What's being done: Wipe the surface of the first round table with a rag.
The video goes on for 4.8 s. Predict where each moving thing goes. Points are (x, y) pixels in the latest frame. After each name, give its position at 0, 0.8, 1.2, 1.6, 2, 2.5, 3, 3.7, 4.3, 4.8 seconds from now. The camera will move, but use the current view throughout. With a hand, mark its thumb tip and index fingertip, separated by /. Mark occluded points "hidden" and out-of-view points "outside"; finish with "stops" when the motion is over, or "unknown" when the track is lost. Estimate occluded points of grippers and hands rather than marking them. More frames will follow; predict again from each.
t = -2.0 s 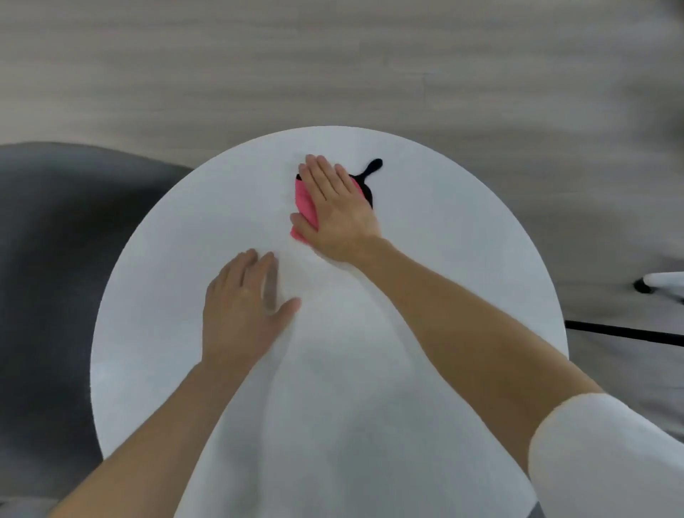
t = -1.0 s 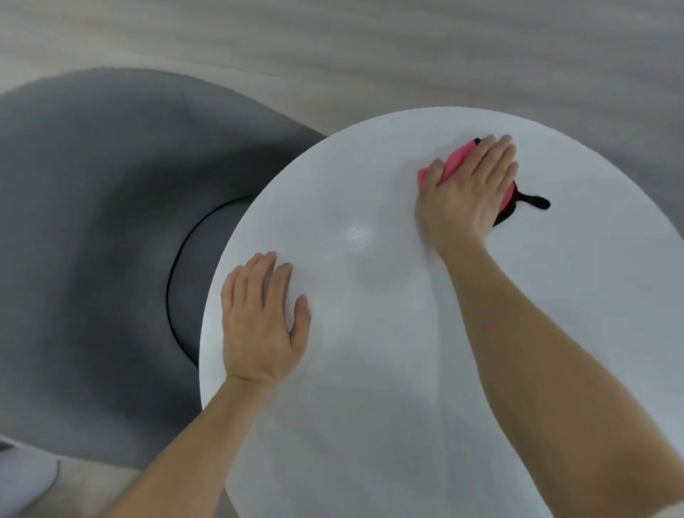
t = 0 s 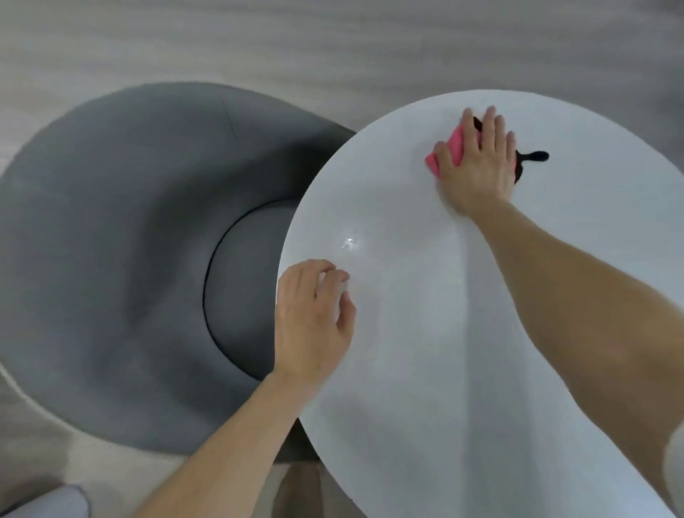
pink rag with black trim: (472, 153) (379, 262) (512, 212) (439, 344) (509, 355) (661, 353) (683, 318) outside (669, 460) (648, 485)
left hand: (338, 295)/(340, 282) (266, 364)/(274, 349) (286, 369)/(288, 353) (343, 342)/(343, 330) (461, 370)/(452, 338) (527, 404)/(579, 314) (520, 402)/(608, 308) (529, 392)/(551, 308) (451, 469)/(502, 357) (440, 459)/(481, 352)
right hand: (443, 142)/(474, 110) (343, 264)/(356, 218) (475, 206)/(499, 173) (420, 370)/(399, 314) (481, 373)/(471, 318) (630, 338)/(658, 304) (664, 296)/outside outside (651, 431)/outside (621, 451)/(675, 436)

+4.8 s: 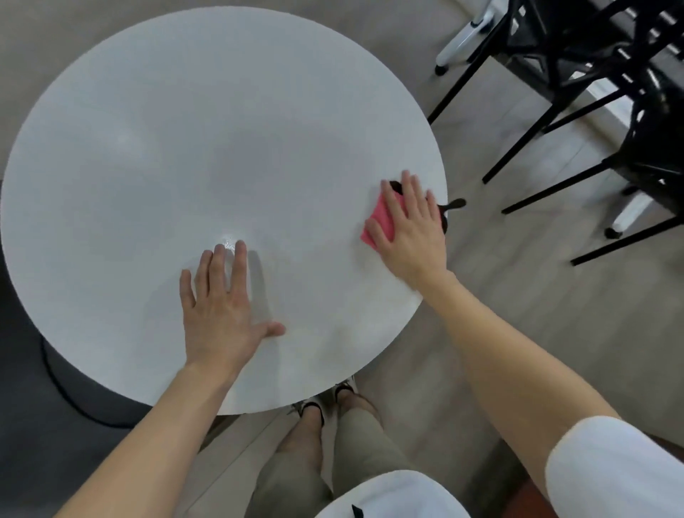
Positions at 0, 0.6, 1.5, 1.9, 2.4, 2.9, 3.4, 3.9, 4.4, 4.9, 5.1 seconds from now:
pink rag with black trim: (400, 219) (417, 255) (344, 327) (281, 357) (205, 357) (97, 341) (99, 465) outside outside (334, 386) (335, 373)
left hand: (288, 327)/(234, 240) (284, 330)/(243, 249) (181, 383)/(160, 284) (184, 384)/(165, 282) (74, 345)/(67, 345) outside (3, 450)/(25, 430) outside outside (287, 357)/(299, 341) (331, 319)/(345, 302)
right hand: (372, 215)/(391, 178) (395, 243)/(428, 220) (314, 315)/(349, 283) (246, 354)/(264, 311) (173, 353)/(194, 314) (56, 332)/(89, 294) (96, 463)/(100, 454) outside outside/(295, 512) (312, 384)/(326, 377) (340, 365)/(354, 374)

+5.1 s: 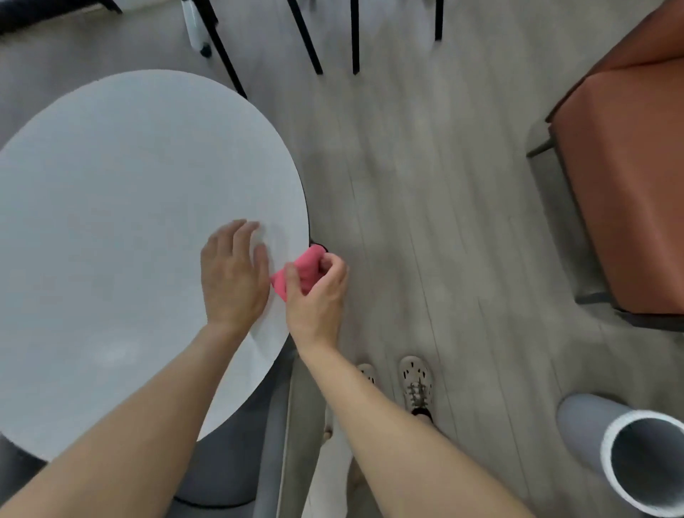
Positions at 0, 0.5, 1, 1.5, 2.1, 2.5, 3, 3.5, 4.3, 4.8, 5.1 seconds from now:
pink rag with black trim: (301, 271) (294, 199) (298, 228) (296, 200) (293, 182) (241, 119) (177, 90) (111, 95) (122, 84) (56, 122) (69, 119)
left hand: (254, 246)/(251, 227) (262, 210)/(260, 185) (259, 214)/(251, 184) (262, 217)/(248, 186) (262, 222)/(250, 192) (178, 140)/(161, 129) (144, 114)/(121, 106) (150, 117)/(115, 112) (158, 118)/(122, 113) (142, 116)/(122, 118) (16, 175)/(1, 198)
right hand: (293, 262)/(318, 259) (289, 182)/(311, 178) (284, 215)/(312, 197) (282, 194)/(308, 171) (277, 178)/(293, 160) (232, 121)/(238, 92) (174, 88)/(167, 74) (103, 89)/(96, 88) (119, 86)/(95, 80) (49, 122)/(30, 125) (66, 121)/(47, 125)

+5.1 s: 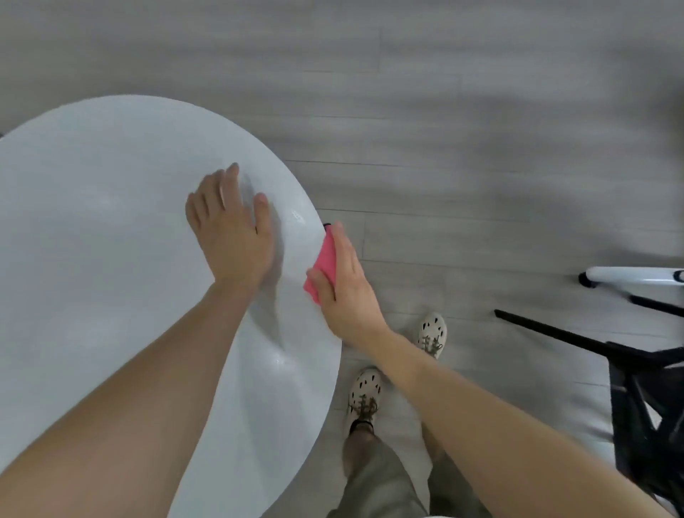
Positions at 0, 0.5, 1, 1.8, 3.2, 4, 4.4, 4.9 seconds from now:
pink rag with black trim: (325, 263) (324, 241) (292, 182) (254, 149) (89, 117) (29, 138) (4, 158) (30, 144)
left hand: (252, 194)/(229, 172) (253, 195)/(230, 166) (254, 196)/(227, 169) (260, 198)/(227, 166) (89, 145)/(54, 157) (97, 144)/(59, 158) (91, 140)/(56, 158) (96, 146)/(60, 166)
right hand: (313, 267)/(333, 225) (316, 251)/(321, 200) (285, 187)/(280, 146) (243, 152)/(238, 117) (74, 124)/(67, 120) (25, 144)/(0, 140) outside (22, 153)/(9, 155)

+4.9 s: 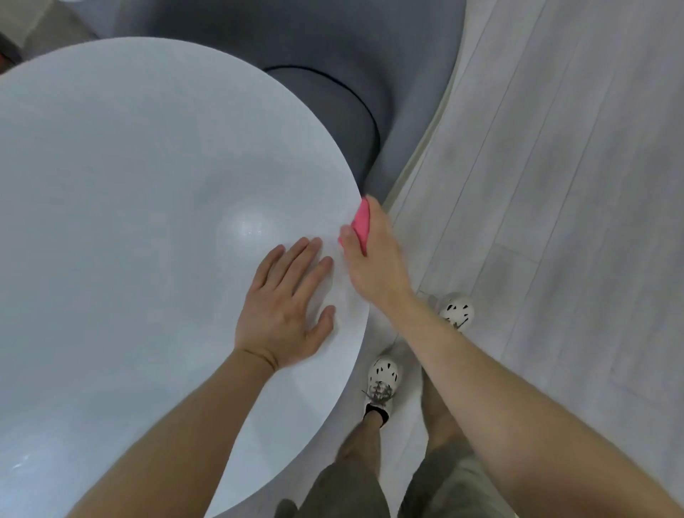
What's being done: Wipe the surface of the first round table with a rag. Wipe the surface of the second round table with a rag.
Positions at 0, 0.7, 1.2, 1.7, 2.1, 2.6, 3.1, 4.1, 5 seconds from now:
pink rag with black trim: (360, 225) (304, 115) (312, 126) (300, 109) (129, 47) (99, 44) (244, 67) (609, 247) outside
left hand: (328, 297)/(321, 253) (330, 270)/(320, 244) (230, 128)/(207, 104) (229, 129)/(204, 113) (233, 131)/(205, 111) (233, 130)/(205, 112) (228, 128)/(200, 108) (441, 197)/(446, 167) outside
right hand: (342, 224)/(361, 196) (297, 122)/(304, 100) (294, 126)/(306, 107) (286, 117)/(285, 93) (123, 56)/(135, 55) (95, 55)/(111, 53) (225, 71)/(236, 69) (674, 192)/(636, 238) outside

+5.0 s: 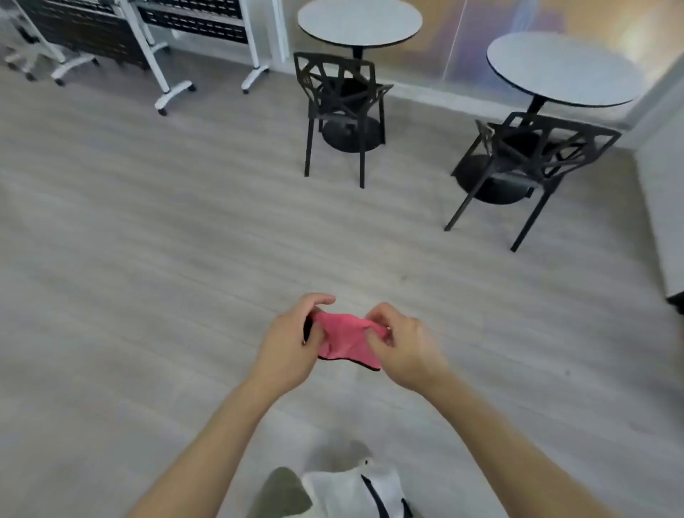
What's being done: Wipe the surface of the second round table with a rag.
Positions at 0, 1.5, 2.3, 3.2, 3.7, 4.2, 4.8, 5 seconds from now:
pink rag with black trim: (346, 339) (398, 56) outside (392, 22) (396, 15) (406, 21) (405, 20) (400, 16)
left hand: (315, 324)/(331, 302) (399, 53)/(395, 51) outside (394, 28)/(385, 33) (416, 25)/(399, 32) stops
right hand: (372, 332)/(369, 327) (453, 46)/(452, 51) (443, 1)/(444, 5) (388, 18)/(377, 19) (401, 16)/(386, 16) (415, 23)/(402, 23) (413, 22)/(400, 23) (407, 20)/(396, 20)

